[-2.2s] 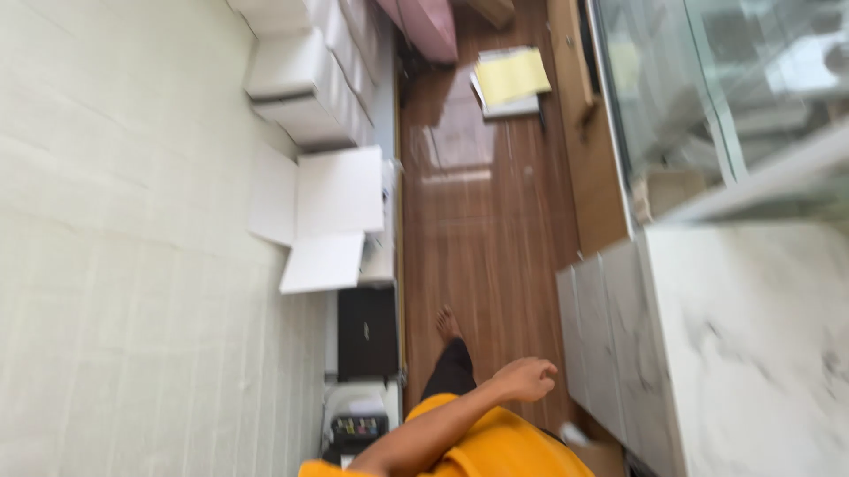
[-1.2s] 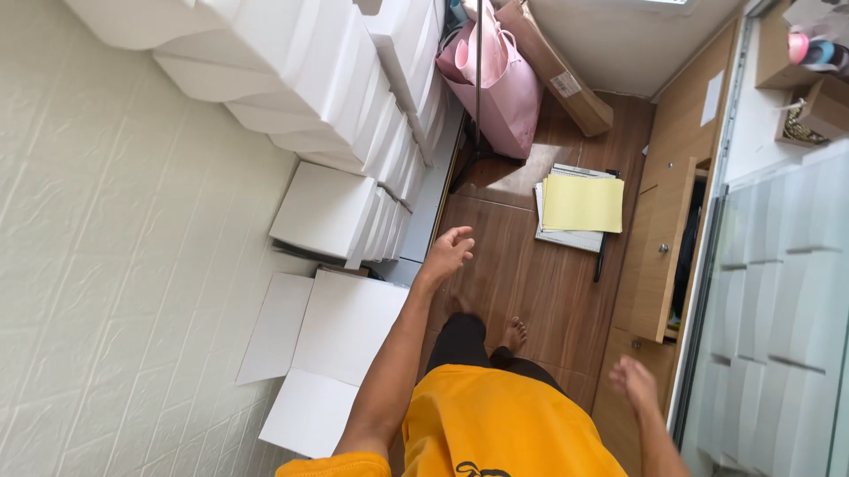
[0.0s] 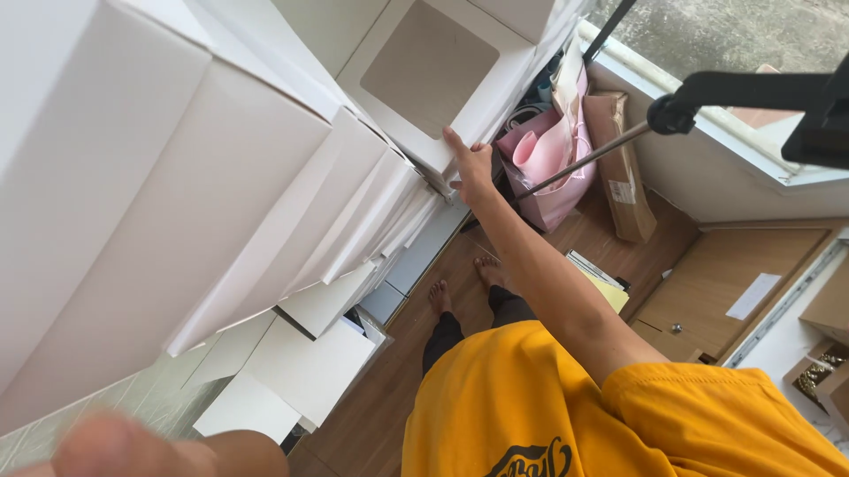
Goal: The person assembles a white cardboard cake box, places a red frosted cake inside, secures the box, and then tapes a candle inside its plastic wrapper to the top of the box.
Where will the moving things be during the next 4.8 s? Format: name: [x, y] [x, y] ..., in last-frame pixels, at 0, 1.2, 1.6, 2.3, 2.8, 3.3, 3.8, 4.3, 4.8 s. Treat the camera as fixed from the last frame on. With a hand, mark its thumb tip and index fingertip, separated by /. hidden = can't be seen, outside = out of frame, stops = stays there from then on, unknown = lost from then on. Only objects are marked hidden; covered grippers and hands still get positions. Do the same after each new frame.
white cardboard cake box with window lid: [435, 80] [435, 80] [338, 86] [421, 157] [528, 254] [625, 316] [758, 470] [748, 409] [833, 388]
metal pole stand with black tripod base: [604, 150] [595, 176] [627, 176] [627, 176] [627, 176] [627, 176] hidden hidden hidden
left hand: [353, 470]/[342, 453] [391, 233]/[372, 214] [361, 165]/[353, 173] [355, 247]/[364, 239] [408, 283]/[414, 261] [502, 326]/[498, 297] [679, 450]/[659, 418] [735, 355]/[709, 346] outside
right hand: [445, 128]/[470, 142] [522, 188]/[523, 189] [530, 228]/[552, 212] [512, 195]/[475, 189] [536, 260]/[508, 250] [607, 329]/[583, 304] [638, 426]/[635, 393] outside/[691, 470] [701, 457]/[711, 439]

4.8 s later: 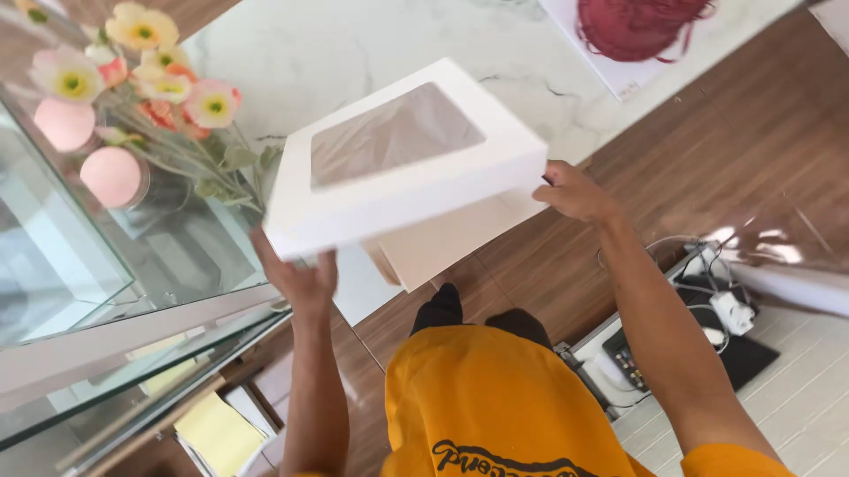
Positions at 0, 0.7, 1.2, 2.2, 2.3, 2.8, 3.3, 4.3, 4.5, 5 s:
white cardboard cake box with window lid: [409, 179] [313, 181] [314, 212] [352, 136] [361, 133] [342, 123] [325, 142] stops
red frosted birthday cake on white board: [639, 24] [639, 24] [639, 24] [639, 24] [639, 24] [639, 24] [639, 24] outside outside outside
left hand: [325, 231]/[291, 218] [147, 157]/[186, 145] [240, 247]/[293, 189] [175, 93]/[214, 87] [167, 84]/[212, 73] [114, 39]/[182, 47] [112, 167]/[90, 157] [585, 113]/[537, 101] [575, 104]/[531, 98] [534, 119]/[519, 100]
right hand: [533, 201]/[516, 185] [480, 163]/[487, 96] [422, 160]/[398, 83] [500, 244]/[545, 201] [512, 241]/[546, 195] [459, 252]/[459, 238] [556, 214]/[549, 218] [645, 15]/outside [650, 8]/outside [660, 18]/[647, 10]

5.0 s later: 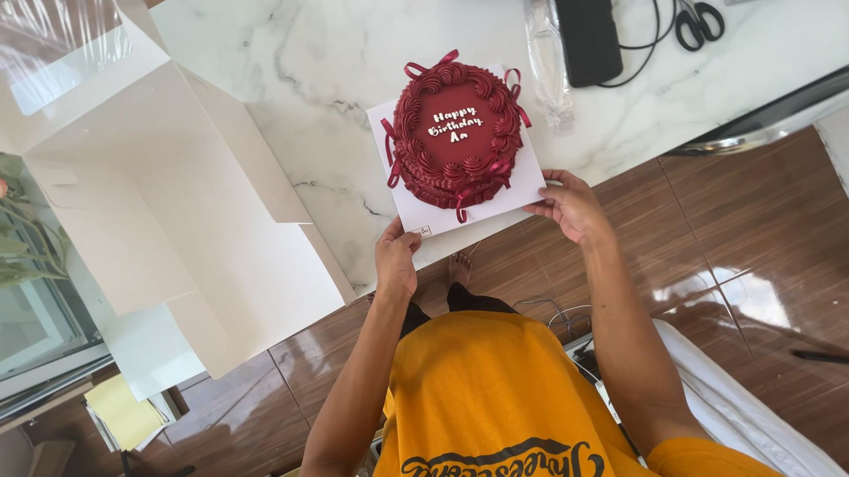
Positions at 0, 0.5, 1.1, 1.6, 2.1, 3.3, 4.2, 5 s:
white cardboard cake box with window lid: [166, 205] [166, 205] [166, 205] [166, 205] [166, 205] [166, 205] [166, 205] [199, 216]
red frosted birthday cake on white board: [456, 136] [448, 153] [399, 210] [150, 335] [121, 350] [162, 323] [161, 308] [139, 262]
left hand: [415, 234]/[412, 211] [412, 249]/[407, 221] [372, 311]/[367, 265] [209, 393]/[210, 349] [208, 389]/[212, 349] [231, 376]/[231, 346] [247, 372]/[248, 336] [277, 380]/[260, 338]
right hand: [541, 187]/[537, 175] [530, 212]/[517, 177] [532, 269]/[516, 218] [357, 334]/[346, 287] [322, 342]/[316, 299] [348, 321]/[342, 286] [337, 318]/[332, 318] [314, 271]/[314, 265]

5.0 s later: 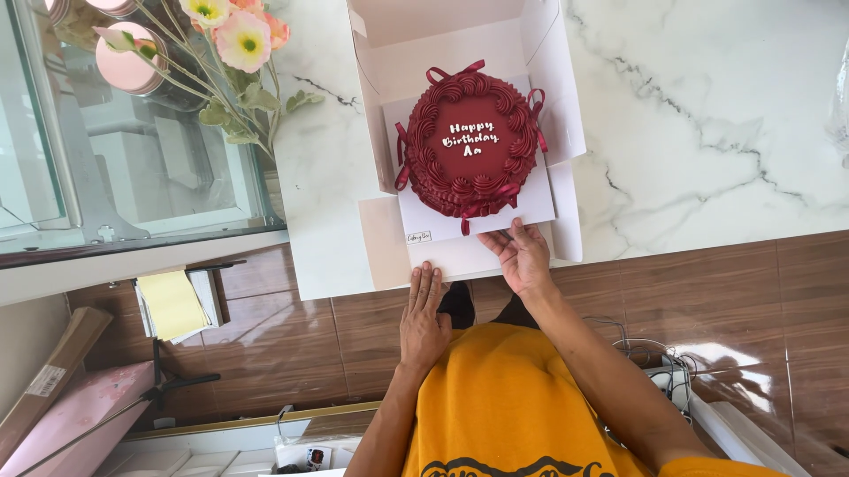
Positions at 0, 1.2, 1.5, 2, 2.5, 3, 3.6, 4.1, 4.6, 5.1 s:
white cardboard cake box with window lid: [467, 126] [469, 112] [469, 116] [481, 123] [484, 129] [480, 127] [458, 133] [457, 133] [474, 105] [469, 97]
red frosted birthday cake on white board: [470, 148] [460, 87] [460, 104] stops
left hand: [435, 314]/[435, 268] [437, 316]/[440, 269] [438, 315]/[439, 269] [404, 287]/[366, 257] [443, 287]/[432, 262] [430, 287]/[416, 261] [410, 283]/[397, 265] [414, 293]/[408, 280] [380, 162]/[348, 160] [386, 157]/[365, 146]
right hand: [517, 219]/[510, 214] [505, 170]/[494, 173] [509, 174]/[497, 180] [592, 233]/[599, 202] [564, 256]/[570, 221] [569, 260]/[568, 224] [565, 262]/[561, 240] [561, 264]/[560, 241] [587, 130]/[605, 131] [576, 115]/[593, 133]

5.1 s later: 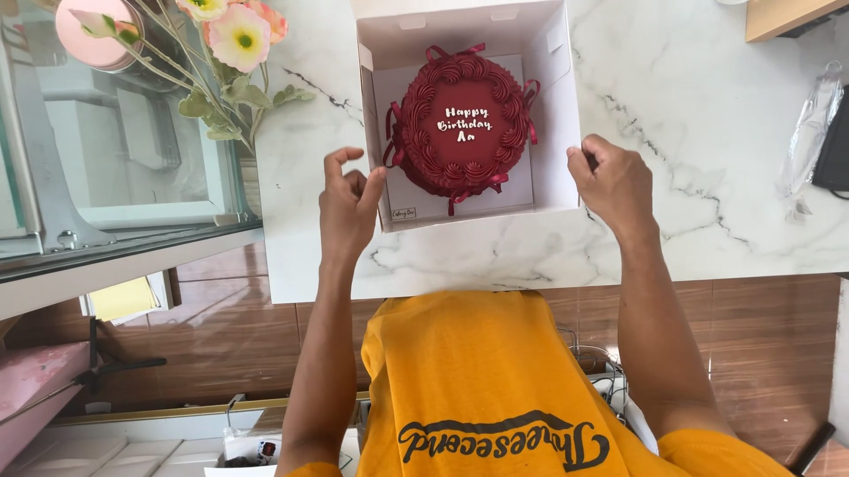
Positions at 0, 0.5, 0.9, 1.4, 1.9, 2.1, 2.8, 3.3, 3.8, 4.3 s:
white cardboard cake box with window lid: [467, 117] [474, 129] [478, 135] [475, 135] [478, 137] stops
left hand: [380, 172]/[358, 157] [384, 169]/[361, 162] [384, 199]/[361, 181] [378, 210]/[381, 221] [380, 208]/[381, 219] [380, 207]/[381, 216] [384, 204]/[380, 220] [390, 211]/[392, 217] [386, 215]/[387, 228] [378, 221]/[386, 230]
right hand: [572, 152]/[586, 172] [408, 234]/[400, 203] [389, 219]/[386, 212] [388, 217]/[393, 201] [407, 228]/[398, 194] [394, 229]/[393, 192] [390, 225]/[386, 186] [398, 230]/[397, 192] [401, 234]/[399, 198] [403, 235]/[399, 208]

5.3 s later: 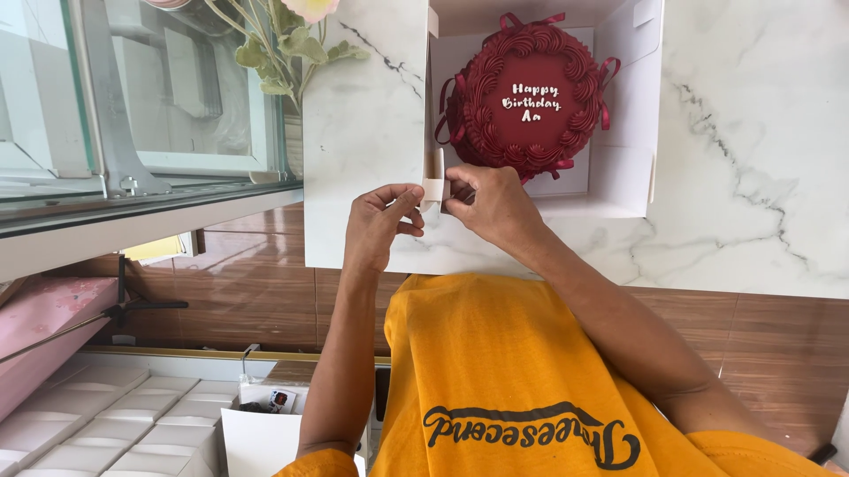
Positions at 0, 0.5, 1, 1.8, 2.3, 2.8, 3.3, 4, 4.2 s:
white cardboard cake box with window lid: [544, 109] [546, 114] [543, 113] [529, 120] [524, 115] [512, 100] [519, 101] [514, 94] [513, 93]
left hand: [418, 188]/[424, 193] [437, 186]/[441, 194] [433, 188]/[436, 194] [412, 179]/[399, 166] [606, 237]/[595, 204] [594, 235]/[592, 196] [596, 227]/[597, 198] [595, 237]/[594, 199] [588, 242]/[595, 199]
right hand: [451, 203]/[446, 179] [442, 207]/[448, 183] [440, 203]/[450, 182] [675, 198]/[688, 191] [615, 217]/[614, 222] [603, 212]/[587, 216] [611, 211]/[598, 220] [612, 211]/[605, 220] [602, 213]/[596, 221]

